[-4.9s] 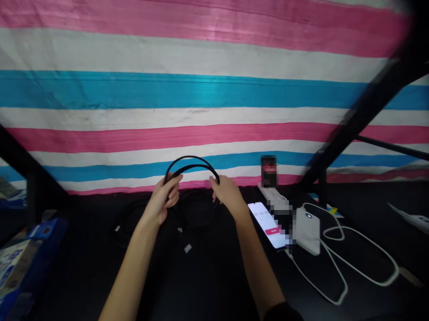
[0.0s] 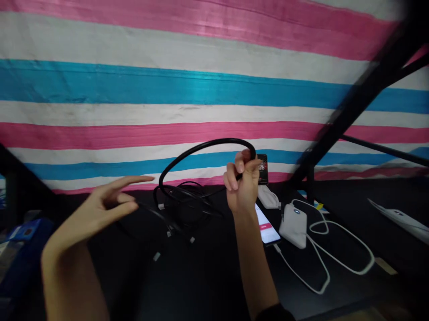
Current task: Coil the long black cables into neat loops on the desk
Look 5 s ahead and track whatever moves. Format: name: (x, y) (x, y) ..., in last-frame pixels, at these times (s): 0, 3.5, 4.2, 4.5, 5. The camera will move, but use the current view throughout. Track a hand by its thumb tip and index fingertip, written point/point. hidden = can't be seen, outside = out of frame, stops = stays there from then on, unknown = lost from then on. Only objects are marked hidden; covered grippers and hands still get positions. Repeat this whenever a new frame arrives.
long black cable: (205, 171) (149, 185) (175, 178) (151, 163) (174, 169)
right hand: (256, 154)/(236, 155) (187, 183)/(171, 178) (193, 178)/(187, 167) (178, 173)/(179, 171) (204, 175)/(209, 170)

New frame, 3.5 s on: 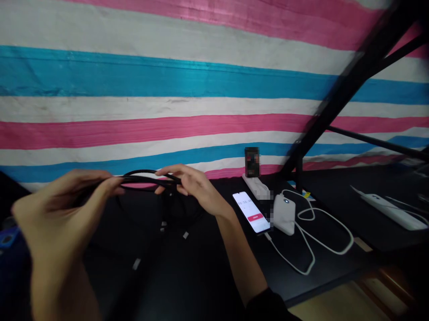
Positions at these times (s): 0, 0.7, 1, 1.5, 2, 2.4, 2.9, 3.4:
long black cable: (131, 183) (146, 180) (117, 166) (155, 169) (159, 162) (166, 181) (170, 184) (184, 195)
right hand: (172, 179)/(156, 175) (179, 173)/(172, 162) (164, 169)/(166, 167) (192, 169)/(198, 165) (181, 163)/(183, 151) (177, 172)/(178, 162) (177, 171)/(176, 175) (189, 181)/(191, 176)

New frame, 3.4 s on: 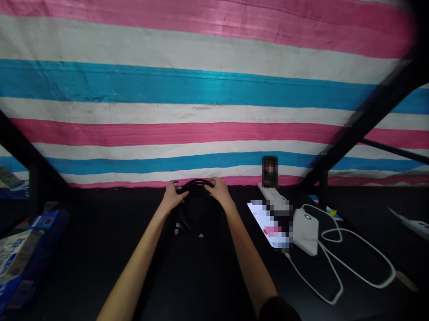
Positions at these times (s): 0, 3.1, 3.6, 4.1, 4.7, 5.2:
long black cable: (196, 198) (192, 199) (192, 199) (192, 199) (189, 202) (142, 215)
long black cable: (198, 212) (198, 212) (198, 212) (198, 212) (188, 215) (141, 229)

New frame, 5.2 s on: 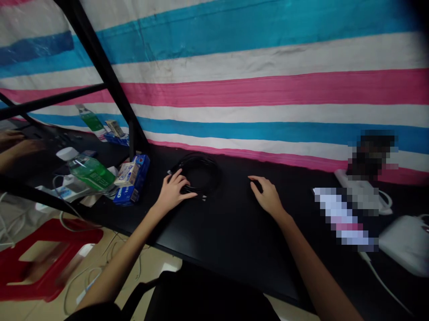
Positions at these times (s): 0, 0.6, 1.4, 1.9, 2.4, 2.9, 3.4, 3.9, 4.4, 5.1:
long black cable: (196, 173) (182, 174) (217, 196) (246, 215) (237, 219) (233, 206) (239, 182) (239, 210) (235, 228) (219, 201)
long black cable: (198, 181) (183, 182) (180, 177) stops
left hand: (196, 194)/(190, 186) (203, 190)/(199, 174) unknown
right hand: (252, 183)/(249, 178) (250, 187)/(245, 184) (247, 186)/(242, 184) (263, 176)/(248, 178) (261, 178)/(248, 175) (254, 182)/(239, 183) (295, 169)/(282, 174) (263, 177)/(255, 192) (232, 203)/(228, 190) (296, 170)/(286, 176)

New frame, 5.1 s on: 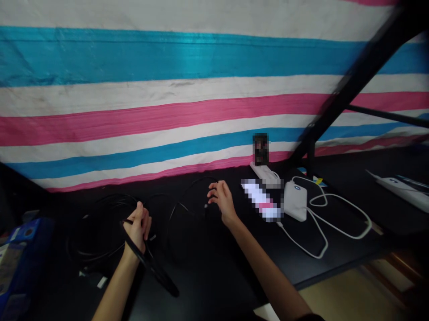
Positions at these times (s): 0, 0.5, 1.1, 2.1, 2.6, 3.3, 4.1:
long black cable: (168, 236) (179, 224) (169, 234) (160, 196) (190, 208) (194, 205) (194, 217)
left hand: (142, 202)/(142, 224) (148, 203)/(151, 222) (151, 205)/(148, 223) (144, 203)/(148, 206) (155, 205)/(157, 207) (166, 208)/(161, 222) (154, 205)/(160, 202)
right hand: (219, 181)/(216, 187) (231, 174)/(227, 182) (202, 191)/(203, 188) (200, 199)/(199, 206) (259, 171)/(251, 174) (251, 172)/(240, 175) (226, 177)/(219, 179)

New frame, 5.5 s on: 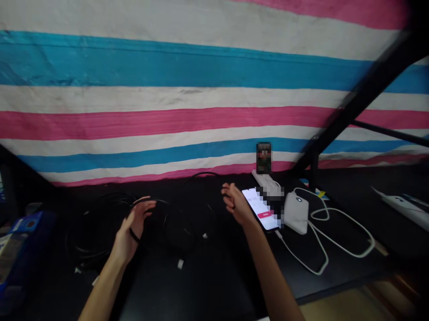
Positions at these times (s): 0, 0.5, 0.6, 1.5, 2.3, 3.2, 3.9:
long black cable: (180, 218) (183, 233) (182, 233) (184, 240) (183, 206) (186, 198) (186, 198)
left hand: (134, 206)/(147, 202) (171, 216)/(162, 203) (170, 216)/(160, 201) (167, 213)/(166, 205) (174, 215)/(172, 212) (167, 214)/(163, 202) (141, 211)/(137, 199)
right hand: (231, 182)/(224, 186) (189, 216)/(193, 200) (189, 217)/(192, 201) (192, 209)/(195, 213) (199, 200)/(201, 202) (208, 196)/(210, 188) (206, 198)/(204, 196)

